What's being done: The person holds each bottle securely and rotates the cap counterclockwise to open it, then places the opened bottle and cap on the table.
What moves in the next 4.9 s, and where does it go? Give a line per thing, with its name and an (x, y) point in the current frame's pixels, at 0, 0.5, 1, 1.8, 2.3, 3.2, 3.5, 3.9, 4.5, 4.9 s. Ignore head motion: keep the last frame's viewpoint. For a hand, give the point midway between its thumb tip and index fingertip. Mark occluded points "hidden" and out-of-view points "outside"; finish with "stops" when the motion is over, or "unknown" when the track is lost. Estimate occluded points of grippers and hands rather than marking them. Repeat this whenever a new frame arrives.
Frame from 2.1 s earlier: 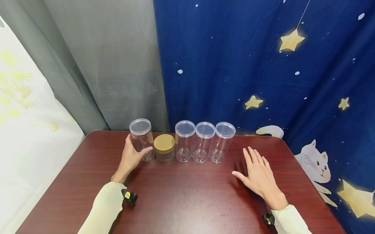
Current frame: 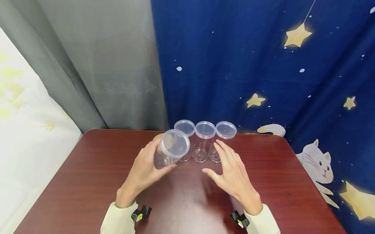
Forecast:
tall clear plastic jar: (168, 153) (177, 165) (182, 168) (182, 167) (185, 166) (184, 167) (183, 167) (183, 168) (183, 169) (185, 167)
clear plastic screw lid: (175, 143) (185, 154) (195, 160) (195, 159) (196, 158) (195, 159) (195, 160) (195, 162) (195, 164) (195, 159)
left hand: (166, 153) (175, 165) (181, 168) (182, 166) (187, 166) (186, 165) (185, 166) (185, 167) (186, 169) (186, 164)
right hand: (206, 156) (198, 156) (192, 159) (187, 160) (188, 159) (189, 160) (189, 161) (188, 163) (190, 166) (190, 157)

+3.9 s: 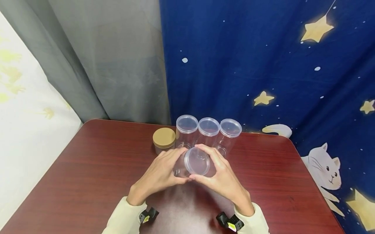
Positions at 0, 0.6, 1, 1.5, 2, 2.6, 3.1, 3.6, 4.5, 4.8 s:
left hand: (186, 165) (187, 167) (187, 162) (188, 166) (188, 169) (188, 173) (186, 168) stops
right hand: (190, 162) (192, 165) (192, 156) (190, 158) (189, 163) (186, 169) (191, 163) (192, 161) (192, 165) (193, 165)

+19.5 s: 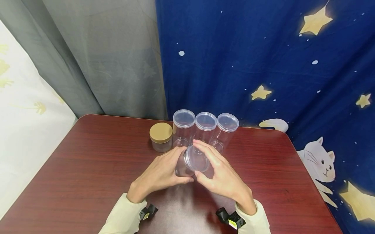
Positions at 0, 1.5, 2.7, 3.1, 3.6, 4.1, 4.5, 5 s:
tall clear plastic jar: (184, 164) (184, 165) (148, 155) (135, 152) (123, 149) (116, 145) (113, 143) (113, 143)
clear plastic screw lid: (197, 159) (201, 160) (215, 162) (223, 164) (233, 167) (236, 170) (238, 173) (237, 176)
left hand: (187, 165) (187, 167) (148, 151) (135, 146) (122, 144) (115, 141) (110, 137) (109, 137)
right hand: (191, 159) (194, 161) (207, 162) (216, 163) (227, 166) (233, 170) (235, 173) (234, 176)

